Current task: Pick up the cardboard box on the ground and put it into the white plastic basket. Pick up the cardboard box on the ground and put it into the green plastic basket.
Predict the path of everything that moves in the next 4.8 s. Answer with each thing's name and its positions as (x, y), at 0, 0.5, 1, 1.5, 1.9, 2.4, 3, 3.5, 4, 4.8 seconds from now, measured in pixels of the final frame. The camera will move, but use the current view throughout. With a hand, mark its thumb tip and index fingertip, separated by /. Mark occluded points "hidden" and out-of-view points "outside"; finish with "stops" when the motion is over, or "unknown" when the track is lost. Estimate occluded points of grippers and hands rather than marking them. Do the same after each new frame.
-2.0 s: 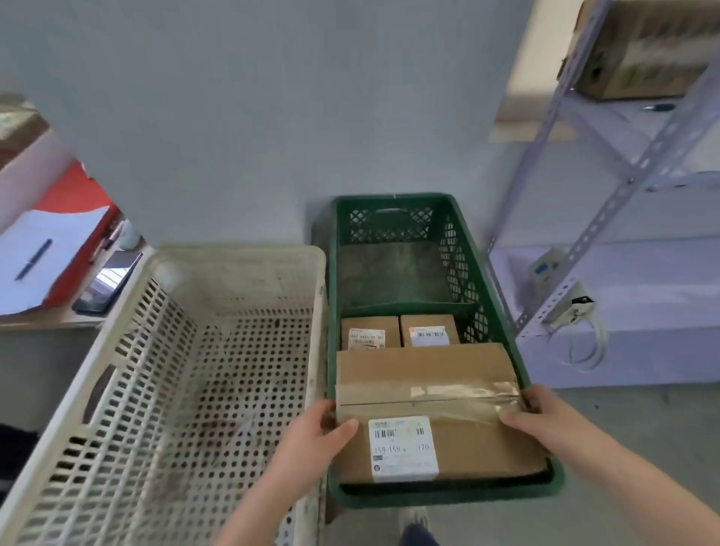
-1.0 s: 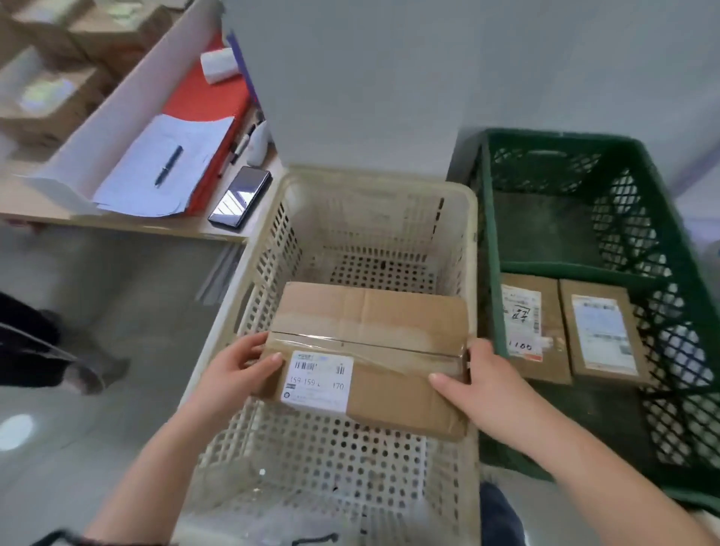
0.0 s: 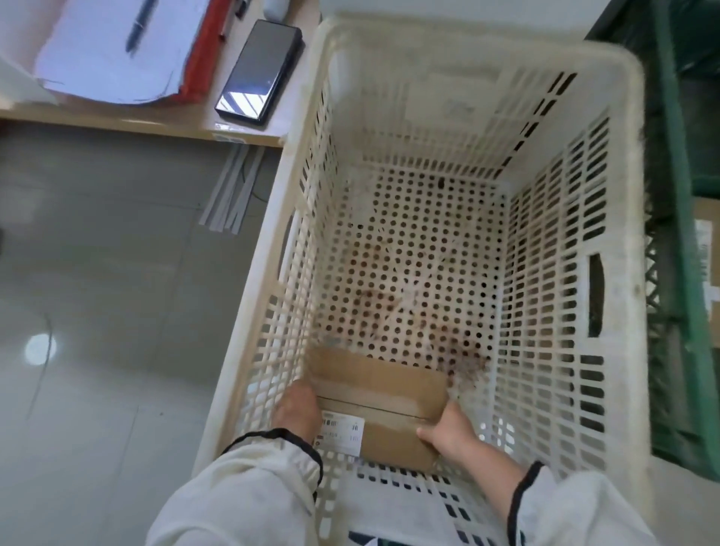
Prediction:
long taped cardboard box: (376, 408) (370, 406) (372, 404) (362, 463) stops
left hand: (302, 398)/(303, 394) (295, 389)/(297, 387) (317, 403)/(308, 385) (319, 378)/(263, 271) outside unknown
right hand: (416, 429)/(434, 407) (411, 420)/(430, 401) (411, 429)/(428, 403) (416, 440)/(400, 287) outside/(238, 344) outside unknown

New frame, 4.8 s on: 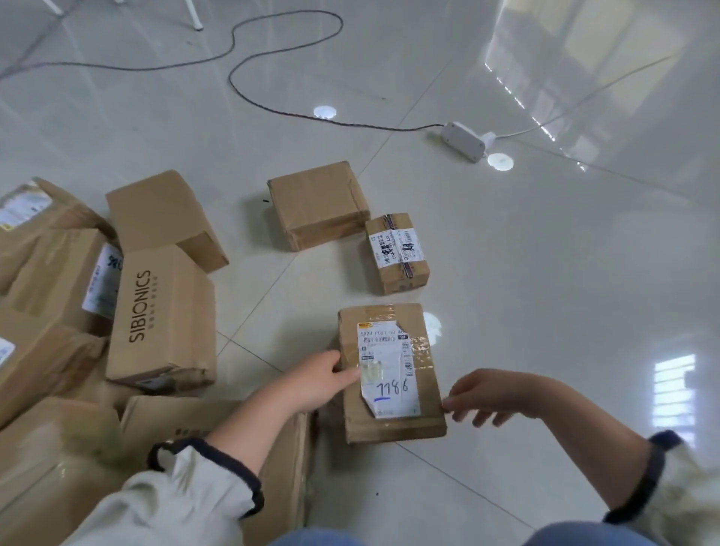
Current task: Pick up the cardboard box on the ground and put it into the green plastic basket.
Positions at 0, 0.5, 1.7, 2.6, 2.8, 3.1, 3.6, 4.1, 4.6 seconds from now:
left hand: (355, 367)/(350, 366) (366, 379)/(368, 363) unknown
right hand: (442, 403)/(445, 409) (426, 385)/(411, 352) unknown

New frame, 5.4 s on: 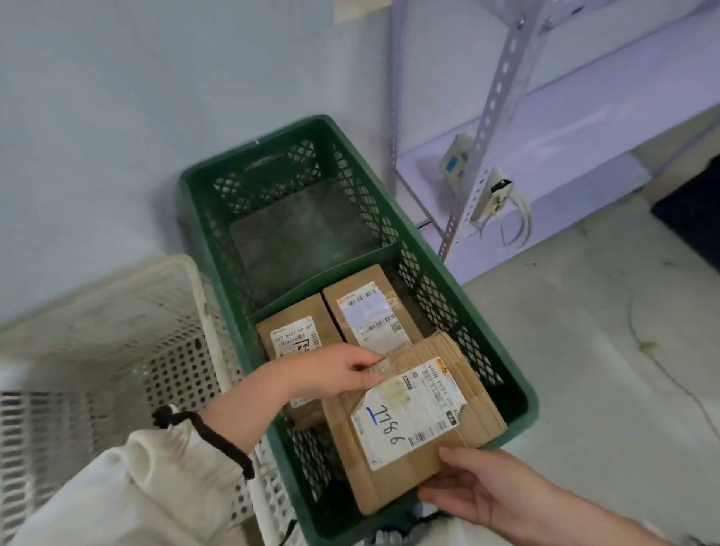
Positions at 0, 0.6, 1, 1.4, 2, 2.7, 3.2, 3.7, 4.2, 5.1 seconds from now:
cardboard box marked 7786: (412, 419) (437, 397) (446, 392) (429, 369) (264, 223) (275, 243) (272, 257) (269, 257) (247, 266) hidden
left hand: (383, 378)/(395, 373) (407, 357)/(420, 352) (413, 354)/(426, 349) (394, 333)/(408, 327) (237, 232)/(239, 235) (255, 275)/(239, 243) (256, 291)/(252, 283) (254, 292)/(251, 283) (187, 310)/(150, 293) unknown
right hand: (431, 460)/(421, 456) (467, 432)/(464, 452) (474, 425)/(473, 445) (467, 392)/(467, 414) (291, 213)/(293, 206) (295, 246)/(305, 244) (304, 260)/(302, 254) (302, 259)/(306, 249) (239, 252)/(235, 215) unknown

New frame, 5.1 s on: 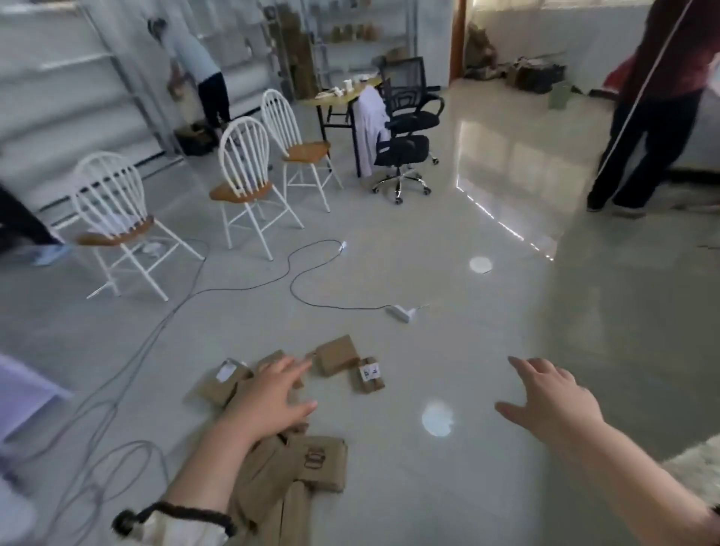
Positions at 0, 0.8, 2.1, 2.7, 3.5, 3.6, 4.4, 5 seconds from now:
small cardboard box with dark tape stripe: (369, 375) (369, 375) (364, 370) (353, 330) (289, 115) (290, 96) (390, 58) (546, 39)
left hand: (318, 399)/(311, 355) (338, 345)/(332, 339) (350, 371)/(351, 371) (338, 331)/(337, 329) (261, 123)/(264, 112) (261, 104)/(263, 90) (361, 62)/(364, 53) (512, 37)/(520, 27)
right hand: (489, 398)/(507, 350) (377, 321)/(380, 316) (372, 368)/(375, 366) (366, 327)/(364, 324) (318, 128)/(309, 103) (320, 111)/(312, 87) (415, 77)/(415, 47) (565, 64)/(593, 29)

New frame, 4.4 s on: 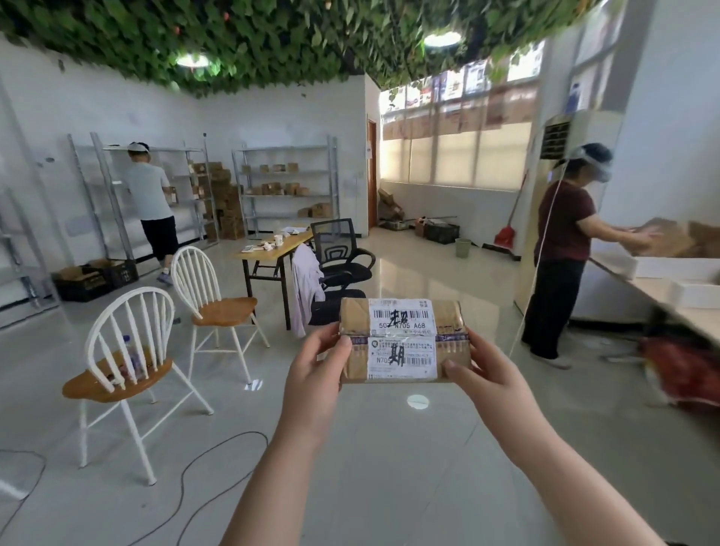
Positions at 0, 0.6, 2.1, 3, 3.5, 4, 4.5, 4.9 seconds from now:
small cardboard box with dark tape stripe: (403, 340) outside hidden hidden hidden hidden hidden hidden
left hand: (345, 339)/(350, 322) (624, 331)/(636, 318) unknown
right hand: (448, 367)/(444, 320) outside unknown

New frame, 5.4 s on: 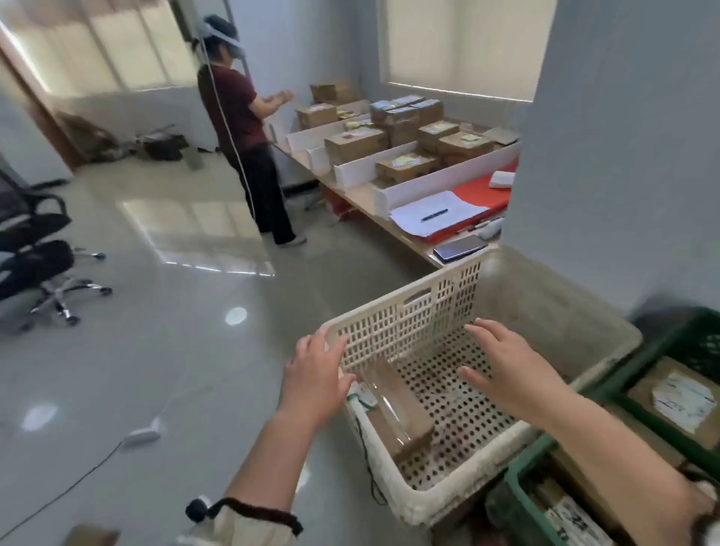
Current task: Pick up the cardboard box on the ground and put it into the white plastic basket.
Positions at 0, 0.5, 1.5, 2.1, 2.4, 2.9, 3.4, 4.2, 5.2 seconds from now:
left hand: (355, 368)/(346, 326) outside outside outside outside outside outside outside outside
right hand: (452, 365)/(460, 317) (130, 440)/(146, 384) outside outside (41, 512)/(44, 505) (92, 539)/(95, 536) (81, 539)/(86, 532) (88, 539)/(93, 544) (99, 540)/(102, 540)

